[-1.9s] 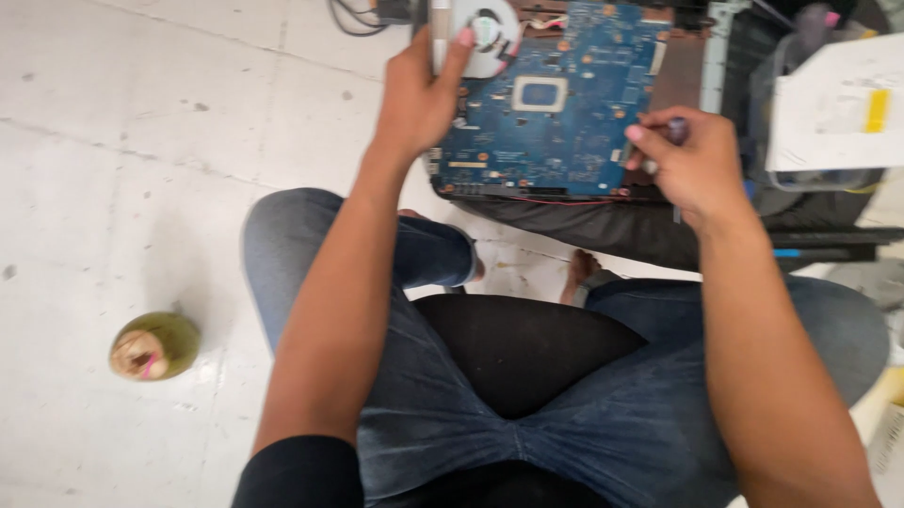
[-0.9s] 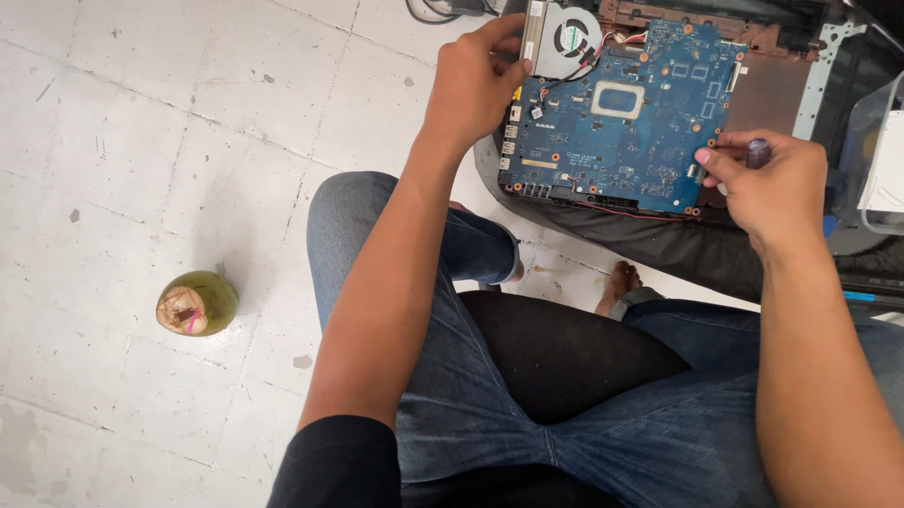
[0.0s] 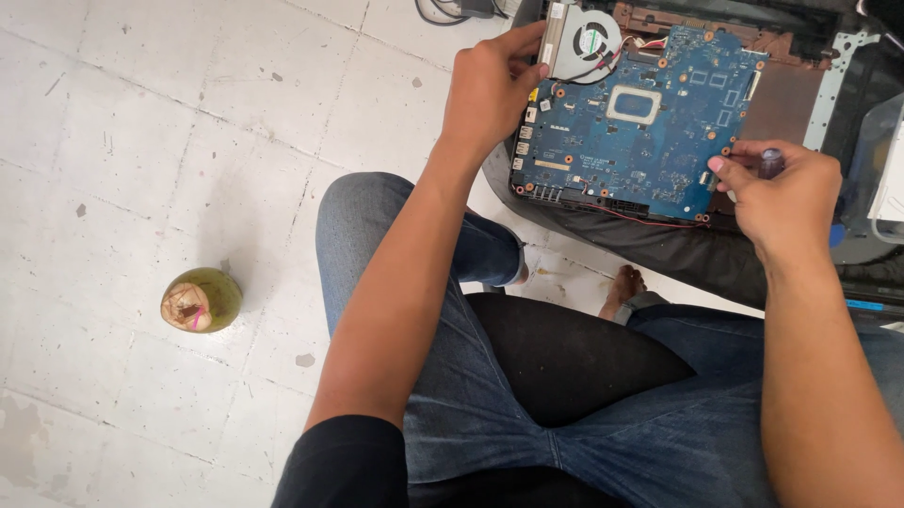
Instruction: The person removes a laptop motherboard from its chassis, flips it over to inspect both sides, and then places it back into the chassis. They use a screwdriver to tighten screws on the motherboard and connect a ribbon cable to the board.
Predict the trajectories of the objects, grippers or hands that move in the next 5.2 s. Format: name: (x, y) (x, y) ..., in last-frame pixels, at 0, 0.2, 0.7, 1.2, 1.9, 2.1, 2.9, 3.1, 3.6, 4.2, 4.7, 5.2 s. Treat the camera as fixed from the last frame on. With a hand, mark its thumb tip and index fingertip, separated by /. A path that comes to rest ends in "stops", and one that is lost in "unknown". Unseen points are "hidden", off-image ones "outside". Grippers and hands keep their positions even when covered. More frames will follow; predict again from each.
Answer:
blue laptop motherboard with fan: (633, 120) (630, 120) (624, 122) (629, 124) (628, 111) (623, 116) (606, 142) (606, 143) (603, 147) (605, 148) (591, 136) (593, 136)
purple-handled screwdriver: (770, 164) (766, 164) (746, 165) (737, 184) (769, 178) (774, 184) (752, 147) (753, 149) (758, 149) (734, 146) (725, 156) (725, 158)
left hand: (541, 72)/(548, 22) (541, 73)/(550, 33) (525, 94)/(536, 41) (593, 164)/(614, 89) (667, 192)/(690, 135) (678, 204)/(702, 140) (515, 51)/(518, 37) (513, 64)/(519, 50) (519, 61)/(518, 43) (651, 160)/(668, 104) (655, 212)/(683, 162) (663, 222)/(689, 187)
right hand: (714, 159)/(727, 153) (711, 160)/(726, 154) (703, 168)/(720, 153) (696, 207)/(710, 147) (727, 185)/(731, 141) (730, 187)/(729, 142) (711, 134)/(719, 114) (710, 136)/(713, 126) (704, 143)/(711, 131) (697, 152)/(699, 127) (699, 168)/(699, 143) (702, 162)/(701, 135)

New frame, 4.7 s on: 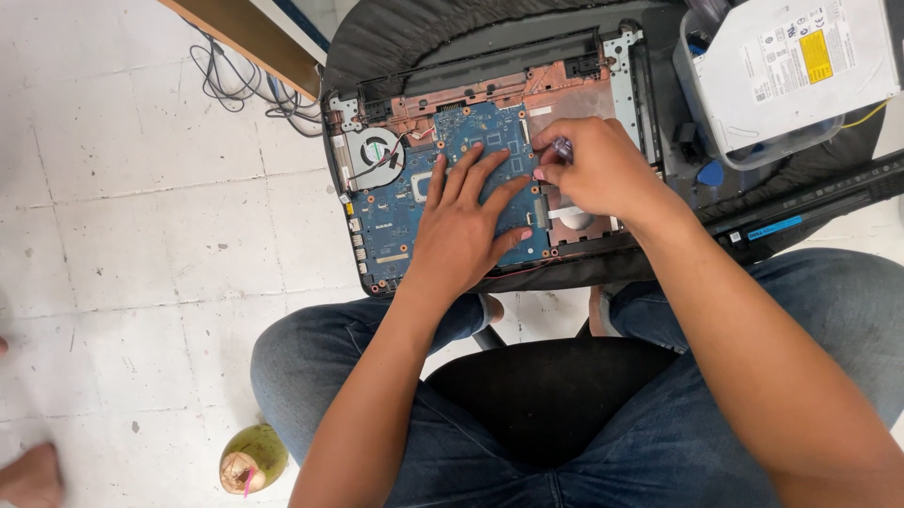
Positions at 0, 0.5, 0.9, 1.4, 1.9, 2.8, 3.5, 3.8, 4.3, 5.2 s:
purple-handled screwdriver: (562, 150) (563, 152) (566, 154) (566, 210) (590, 207) hidden hidden hidden hidden hidden
white ribbon cable: (566, 213) (566, 213) (566, 213) (551, 217) (552, 219) (534, 228) (540, 224) (545, 222) (542, 227) (541, 228)
left hand: (527, 231)/(524, 179) (537, 239)/(541, 198) (523, 220)/(539, 190) (520, 210)/(525, 201) (518, 214)/(526, 203) (511, 226)/(516, 172) (517, 232)/(522, 226) (516, 227)/(523, 217) (519, 231)/(517, 220) (521, 230)/(516, 222)
right hand: (546, 172)/(535, 150) (545, 167)/(532, 143) (546, 169)/(536, 149) (558, 229)/(550, 211) (570, 223)/(569, 225) (548, 232)/(539, 218) (556, 233)/(554, 219) (555, 231)/(553, 217) (548, 234)/(545, 220) (544, 234)/(546, 221)

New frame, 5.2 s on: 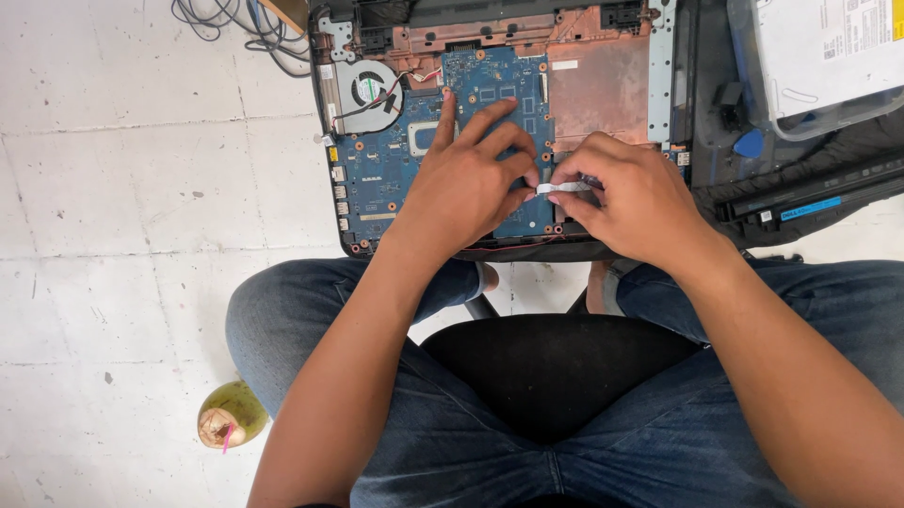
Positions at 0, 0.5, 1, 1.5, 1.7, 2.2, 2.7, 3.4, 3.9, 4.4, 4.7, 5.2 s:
left hand: (531, 191)/(526, 181) (530, 192)/(528, 182) (530, 190)/(528, 179) (530, 193)/(528, 181) (530, 192)/(525, 182) (530, 193)/(521, 186) (532, 195)/(522, 187) (537, 189)/(529, 185) (554, 197)/(531, 152) (523, 184)/(524, 144) (532, 187)/(526, 143) (320, 141)/(289, 120)
right hand: (555, 197)/(559, 183) (552, 196)/(555, 185) (551, 194)/(546, 184) (552, 193)/(546, 183) (550, 197)/(545, 182) (552, 199)/(548, 182) (550, 200)/(544, 184) (551, 198)/(545, 186) (556, 200)/(553, 182) (556, 206)/(557, 182) (554, 202)/(551, 191) (626, 191)/(630, 136)

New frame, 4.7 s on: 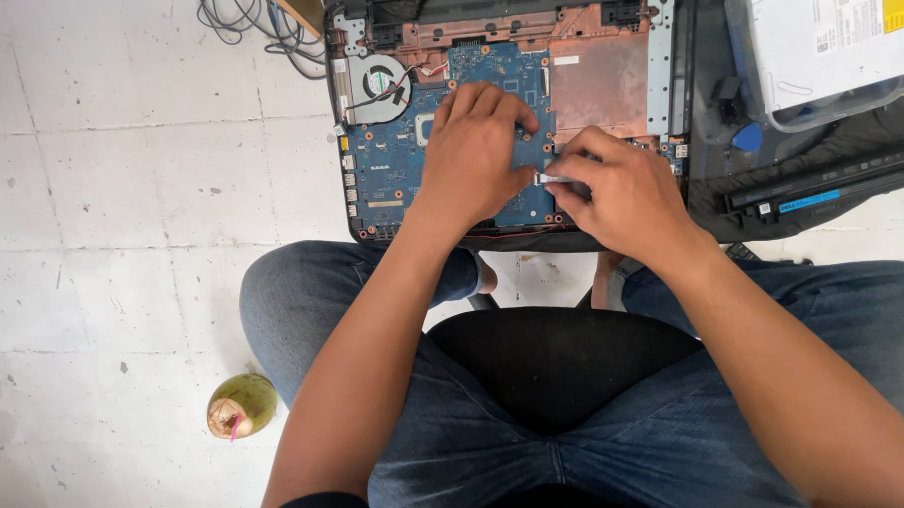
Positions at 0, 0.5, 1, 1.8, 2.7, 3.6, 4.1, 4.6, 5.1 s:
purple-handled screwdriver: hidden hidden (833, 130) (711, 103) hidden hidden hidden hidden hidden
white ribbon cable: (557, 178) (577, 179) stops
open laptop chassis: (504, 117) (501, 123) (495, 153) (497, 160) (503, 149) (506, 158) stops
power jack with red and black wires: (388, 93) (388, 93) (388, 93) (357, 117) (394, 85) (358, 91) (353, 94) (334, 102) (326, 103)
left hand: (531, 173)/(525, 129) (331, 122)/(303, 103) (351, 248)/(343, 230) (323, 151)/(318, 133) (345, 88)/(339, 71) (342, 90)/(335, 77) (348, 85)/(347, 77) (333, 89)/(313, 61) (328, 93)/(314, 64)
right hand: (551, 186)/(548, 176) (618, 172)/(623, 120) (765, 130)/(779, 93) (654, 104)/(663, 73) (437, 130)/(434, 114) (363, 99)/(354, 91) (367, 104)/(356, 107) (366, 106)/(339, 100) (372, 107)/(343, 104)

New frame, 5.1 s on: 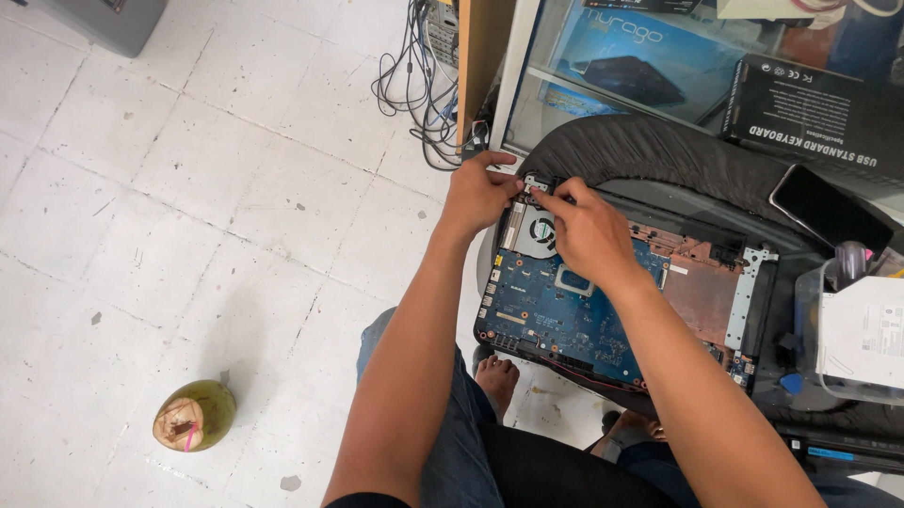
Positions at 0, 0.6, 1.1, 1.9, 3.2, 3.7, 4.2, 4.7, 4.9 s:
open laptop chassis: (624, 292) (624, 292) (624, 292) (624, 292) (631, 293) (622, 272) (625, 276) stops
power jack with red and black wires: (531, 196) (528, 196) (526, 195) (522, 197) (601, 221) stops
left hand: (519, 188)/(514, 164) (518, 185)/(509, 163) (522, 187)/(507, 165) (520, 188)/(510, 169) (539, 208)/(520, 186) (534, 207)/(519, 194) stops
right hand: (559, 214)/(535, 201) (541, 200)/(533, 190) (536, 194)/(531, 185) (531, 205)/(527, 192) (826, 390)/(820, 376) (771, 356)/(771, 347) (778, 352)/(777, 343) (795, 376)/(788, 365) (790, 375)/(785, 366)

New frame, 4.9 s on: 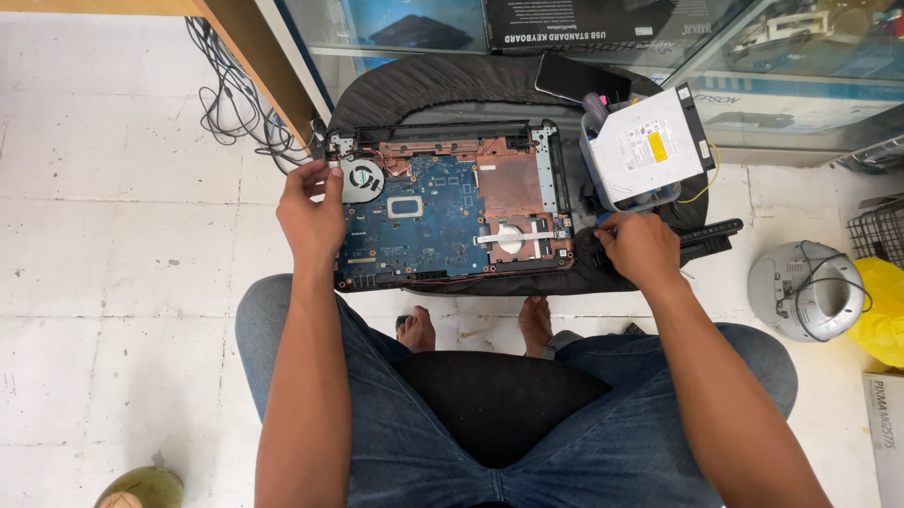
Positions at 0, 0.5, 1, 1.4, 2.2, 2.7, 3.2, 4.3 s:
purple-handled screwdriver: (670, 259) (678, 260) (521, 247) (484, 268) (482, 190) (561, 299) hidden hidden
open laptop chassis: (451, 209) (455, 204) (447, 206) (447, 206) (458, 201) (456, 215) (463, 227) (452, 227)
left hand: (334, 172)/(321, 165) (333, 171)/(324, 165) (466, 271)/(472, 248) (434, 269)/(437, 254) (403, 271)/(399, 265) (406, 326)/(405, 319) (404, 347)/(403, 337) (413, 335)/(404, 341)
right hand: (605, 234)/(603, 229) (601, 235)/(608, 232) (495, 261)/(494, 251) (442, 260)/(445, 258) (453, 194)/(446, 190) (471, 318)/(465, 306) (468, 326)/(466, 317) (490, 317)/(488, 310)

